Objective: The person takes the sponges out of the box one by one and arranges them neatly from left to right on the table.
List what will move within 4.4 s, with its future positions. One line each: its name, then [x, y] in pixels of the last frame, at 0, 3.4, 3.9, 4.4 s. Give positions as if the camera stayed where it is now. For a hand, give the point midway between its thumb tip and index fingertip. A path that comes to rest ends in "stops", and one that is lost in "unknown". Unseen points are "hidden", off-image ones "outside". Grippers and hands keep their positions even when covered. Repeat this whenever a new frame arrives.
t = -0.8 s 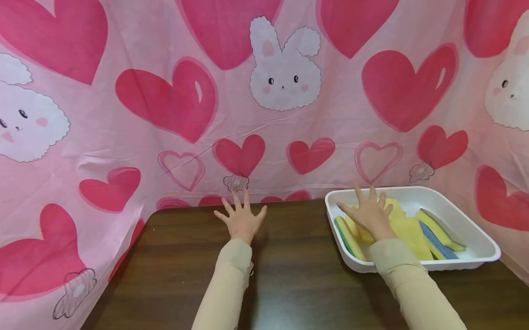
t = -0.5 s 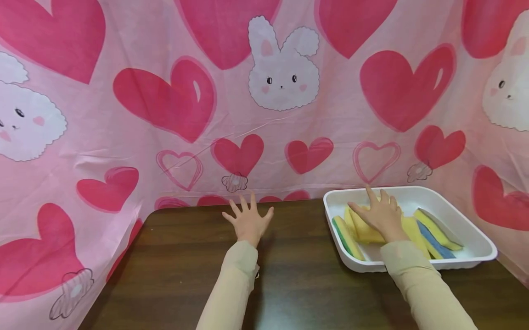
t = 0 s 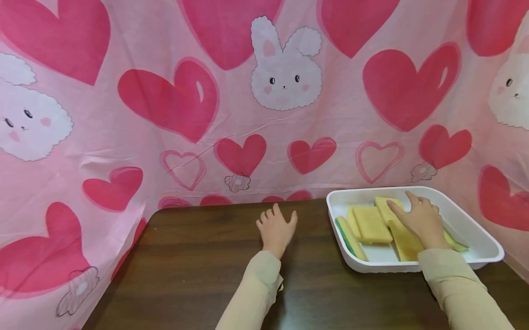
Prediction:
white plastic tray: [413, 228] [383, 234] [365, 236] [347, 238]
gray-topped yellow sponge: [453, 239] [415, 234] [399, 235] [382, 238]
blue-topped yellow sponge: hidden [408, 248] [391, 249] [372, 253]
yellow sponge: [406, 241] [380, 247] [363, 248] [344, 251]
left hand: [285, 211] [310, 246] [292, 248] [273, 252]

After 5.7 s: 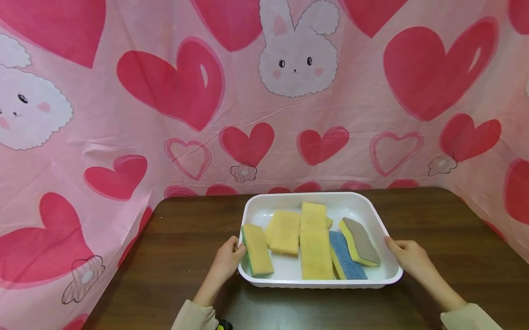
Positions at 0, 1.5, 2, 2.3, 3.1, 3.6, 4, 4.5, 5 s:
gray-topped yellow sponge: [360, 241] [350, 241] [350, 241] [348, 240] [343, 237] [340, 237] [341, 236] stops
blue-topped yellow sponge: [346, 256] [334, 256] stops
yellow sponge: [316, 255] [305, 254] stops
right hand: [391, 244] [384, 245] [369, 233] [361, 238] [352, 247] [352, 241] [352, 242] [353, 239] [356, 241]

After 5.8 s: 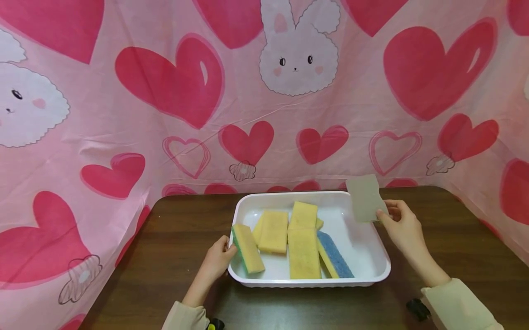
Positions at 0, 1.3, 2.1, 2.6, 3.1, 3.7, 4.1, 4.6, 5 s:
gray-topped yellow sponge: [366, 198] [374, 207] stops
right hand: [385, 209] [393, 215] [389, 215] [389, 215] [390, 215] [393, 214] [389, 204] [360, 227] [342, 248]

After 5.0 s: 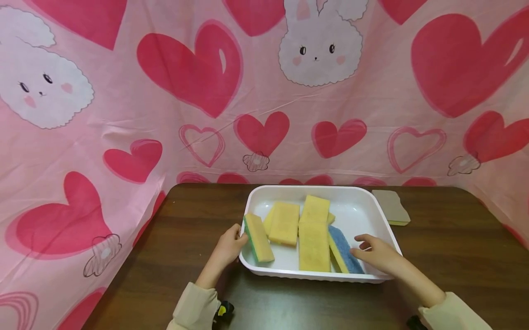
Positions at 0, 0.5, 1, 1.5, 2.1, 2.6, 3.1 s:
blue-topped yellow sponge: [344, 250] [343, 250] [343, 250] [342, 248] [343, 248] [344, 246] [357, 236]
right hand: [355, 246] [351, 251] [350, 251] [351, 256] [354, 259] [360, 261] [376, 248]

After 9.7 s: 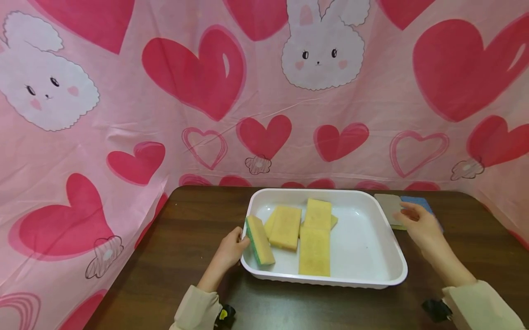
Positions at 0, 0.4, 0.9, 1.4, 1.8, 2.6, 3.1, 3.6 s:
yellow sponge: [315, 252] [315, 252] [315, 252] [314, 252] [314, 252] [318, 246] [335, 229] [365, 213]
right hand: [401, 210] [359, 230] [333, 258] [329, 275] [330, 274] [333, 260] [347, 243] [377, 228]

